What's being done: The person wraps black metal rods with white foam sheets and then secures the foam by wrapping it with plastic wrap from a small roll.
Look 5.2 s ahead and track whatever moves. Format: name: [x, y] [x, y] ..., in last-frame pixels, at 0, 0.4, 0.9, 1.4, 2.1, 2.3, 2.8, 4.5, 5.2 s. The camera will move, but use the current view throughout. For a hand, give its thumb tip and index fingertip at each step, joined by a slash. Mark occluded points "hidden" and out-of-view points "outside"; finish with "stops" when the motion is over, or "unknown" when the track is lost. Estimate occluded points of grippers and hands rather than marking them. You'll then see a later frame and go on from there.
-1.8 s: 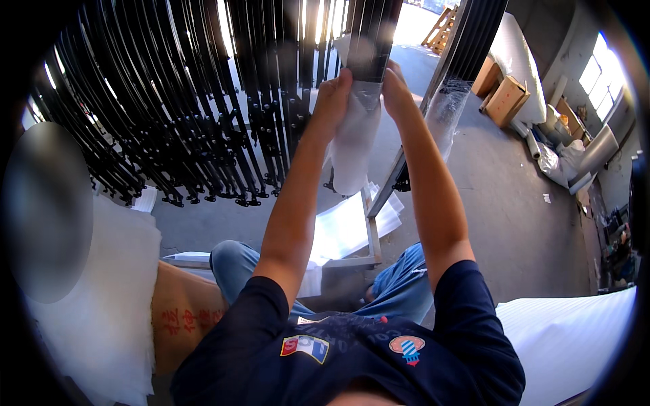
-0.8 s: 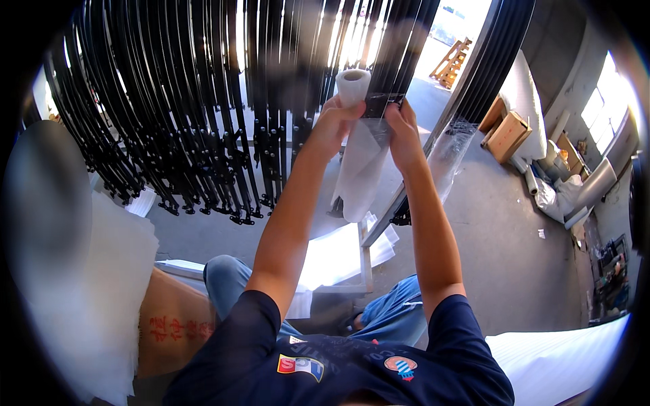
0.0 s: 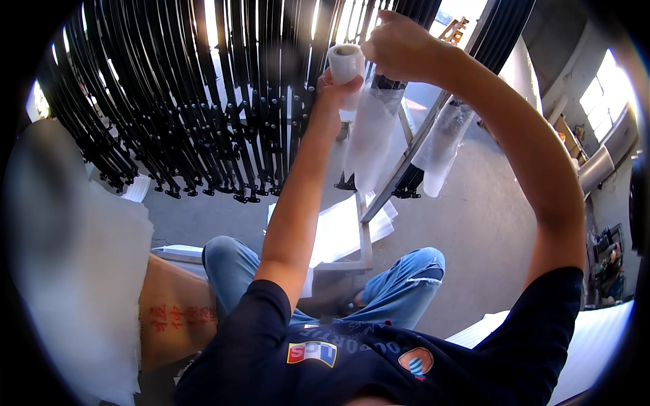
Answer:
small roll of plastic wrap: [345, 69] [357, 101] [422, 116] [418, 118] [429, 136] [426, 128] hidden [389, 170] [396, 174]
foam-wrapped bundle of black rods: [384, 93] [388, 93] [403, 82] [401, 82] [397, 93] [387, 93] [378, 92] [388, 109] [391, 104]
left hand: [364, 81]/[355, 66] [380, 125]/[355, 95] [424, 139]/[411, 108] [404, 134]/[393, 107] [399, 76]/[398, 73] [391, 75]/[390, 72] [372, 78]/[371, 68] [383, 188]/[379, 152] [398, 140]/[366, 112]
right hand: [383, 63]/[382, 56] [393, 66]/[390, 60] [390, 50]/[384, 40] [416, 122]/[415, 111] [430, 122]/[431, 117] [416, 114]/[429, 114] [356, 106]/[349, 96] [374, 158]/[384, 142] [398, 168]/[408, 153]

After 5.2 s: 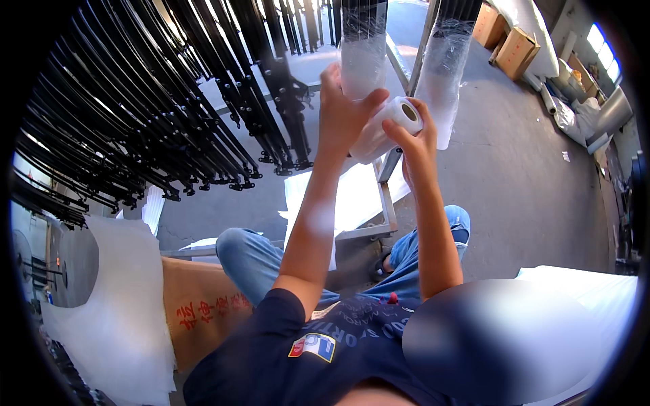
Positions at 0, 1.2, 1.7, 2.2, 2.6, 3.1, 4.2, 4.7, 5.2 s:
small roll of plastic wrap: [386, 130] hidden hidden [370, 125] [397, 162] [396, 160] [397, 149] [380, 168] [387, 212]
foam-wrapped bundle of black rods: [364, 51] [314, 49] [313, 52] [340, 49] [327, 59] [335, 67] [341, 75] [344, 66] [350, 129]
left hand: [382, 90]/[340, 66] [316, 85]/[326, 79] [310, 82]/[323, 74] [337, 73]/[353, 67] [333, 101]/[335, 77] [329, 82]/[332, 82] [333, 84]/[361, 77] [339, 80]/[361, 77] [327, 202]/[331, 191]
right hand: [385, 123]/[397, 103] [323, 83]/[327, 71] [314, 70]/[311, 81] [382, 109]/[372, 113] [375, 157]/[380, 120] [369, 145]/[369, 101] [381, 129]/[352, 107] [354, 142]/[374, 95] [382, 191]/[385, 189]

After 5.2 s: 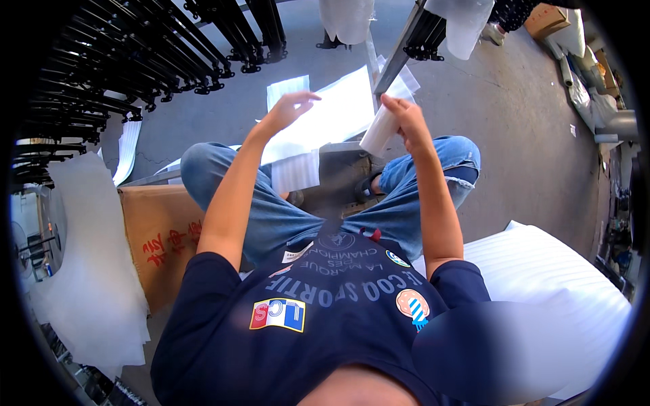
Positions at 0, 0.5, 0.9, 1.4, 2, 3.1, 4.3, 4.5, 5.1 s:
white foam sheet: [330, 114] [330, 114] [330, 114] [330, 114] [330, 114] [337, 114] outside outside outside
left hand: [313, 107]/[319, 95] [321, 150]/[322, 141] [322, 137]/[323, 126] [320, 145]/[321, 135] [282, 229]/[205, 116] [278, 121]/[283, 117] outside outside outside
right hand: [381, 99]/[384, 99] [386, 125]/[392, 110] [389, 126]/[394, 111] [387, 132]/[390, 116] [484, 176]/[513, 135] [325, 130]/[326, 129] outside outside outside

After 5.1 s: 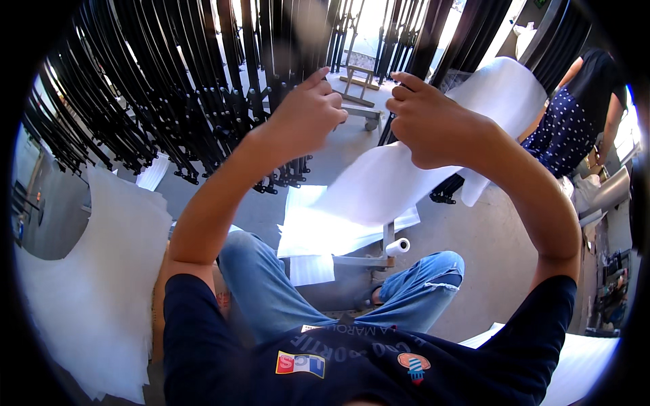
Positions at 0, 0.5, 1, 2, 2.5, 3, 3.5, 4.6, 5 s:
white foam sheet: [421, 167] [415, 156] [385, 251] [331, 218] [310, 140] [458, 120] [342, 60] [298, 155] [300, 122]
bunch of black metal rods: [418, 61] [383, 67] [383, 87] [390, 80] [384, 82] [379, 85] hidden [390, 50] [397, 50]
left hand: [318, 117]/[339, 116] [304, 132]/[323, 125] [357, 101]/[328, 77] [385, 112]/[372, 98] [370, 114]/[370, 107] [379, 112]/[378, 110] [368, 124]/[364, 96] [404, 74]/[393, 69] [412, 88]/[394, 80]
right hand: [415, 134]/[414, 135] [373, 155]/[376, 153] [395, 228]/[394, 223] [393, 171]/[382, 153] [437, 153]/[419, 149] [416, 124]/[395, 114] [395, 119]/[393, 104] [376, 142]/[381, 130] [386, 114]/[390, 100]

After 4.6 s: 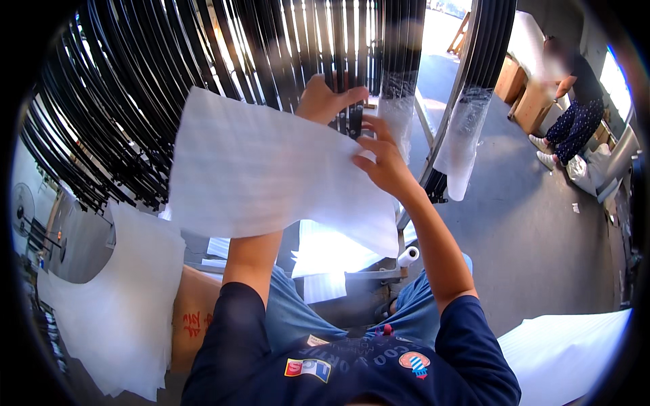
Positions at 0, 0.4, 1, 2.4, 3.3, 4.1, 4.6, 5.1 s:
white foam sheet: [284, 178] [279, 150] [283, 191] [455, 134] [484, 140] [378, 228] [354, 207] [359, 205]
bunch of black metal rods: [352, 71] [358, 70] [350, 89] [357, 13] [361, 85] [353, 107] stops
left hand: [365, 90]/[358, 88] [373, 101]/[360, 98] [349, 108]/[358, 110] [365, 113]/[345, 91] [359, 113]/[354, 106] [346, 111]/[371, 117] [342, 165]/[365, 123] [351, 176]/[362, 132]
right hand: [354, 157]/[357, 145] [357, 129]/[358, 116] [359, 156]/[357, 147] [391, 159]/[376, 137] [390, 157]/[384, 144] [389, 202]/[394, 197] [375, 159]/[378, 158] [375, 158]/[379, 146]

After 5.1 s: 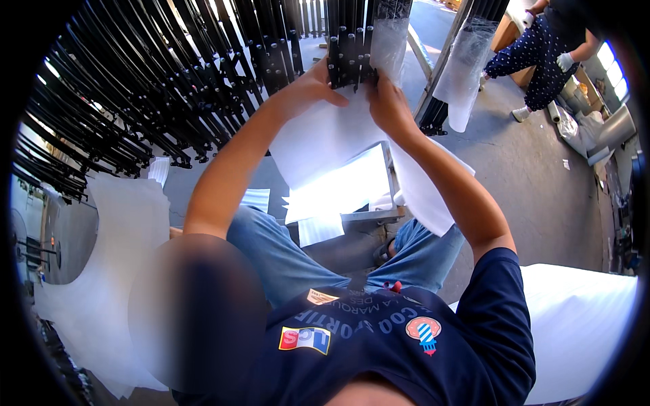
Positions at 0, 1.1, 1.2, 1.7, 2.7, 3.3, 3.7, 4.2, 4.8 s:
white foam sheet: [355, 137] [382, 112] [383, 106] [385, 98] [398, 90] [407, 92] [432, 86] [422, 82] [350, 69]
bunch of black metal rods: [349, 36] [364, 19] [365, 19] [362, 18] outside outside outside outside outside
left hand: [347, 105]/[356, 59] [337, 68]/[352, 54] [333, 59]/[348, 48] [336, 46]/[342, 42] [331, 78]/[326, 77] [372, 44]/[357, 34] [370, 51]/[361, 45] [336, 40]/[335, 43] [325, 29]/[315, 18]
right hand: [370, 87]/[374, 76] [400, 68]/[385, 58] [399, 52]/[387, 45] [395, 33]/[389, 31] [386, 39]/[381, 39] [389, 43]/[387, 41] [359, 106]/[385, 72] [339, 96]/[353, 50] [347, 76]/[339, 41]

